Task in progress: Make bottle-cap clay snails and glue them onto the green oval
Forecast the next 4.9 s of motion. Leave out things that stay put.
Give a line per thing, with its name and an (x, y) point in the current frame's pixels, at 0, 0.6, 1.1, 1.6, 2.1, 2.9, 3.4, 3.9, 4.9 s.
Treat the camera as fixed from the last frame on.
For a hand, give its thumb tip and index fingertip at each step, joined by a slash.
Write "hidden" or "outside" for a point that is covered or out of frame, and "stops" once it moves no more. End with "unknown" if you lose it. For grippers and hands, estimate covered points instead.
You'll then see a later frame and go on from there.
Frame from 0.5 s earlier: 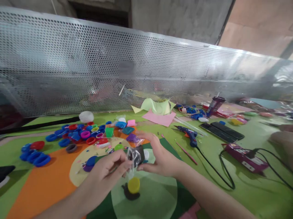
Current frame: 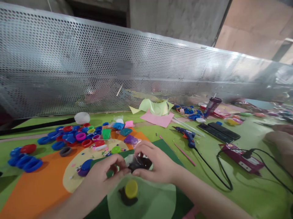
clear plastic bag of black clay: (139, 162) (141, 184) (136, 183) (138, 186) (136, 190) (145, 185) (146, 135) stops
left hand: (129, 165)/(123, 170) (130, 175)/(119, 186) (127, 175)/(109, 186) (128, 178)/(115, 188) (131, 180)/(115, 193) (127, 175)/(117, 196) (108, 203)/(101, 196) outside/(121, 203) outside/(120, 206)
right hand: (132, 174)/(134, 161) (134, 165)/(140, 172) (134, 163)/(142, 174) (131, 171)/(134, 178) (128, 180)/(132, 184) (140, 162)/(140, 171) (159, 135)/(157, 130) (146, 154)/(143, 152) (145, 155)/(143, 155)

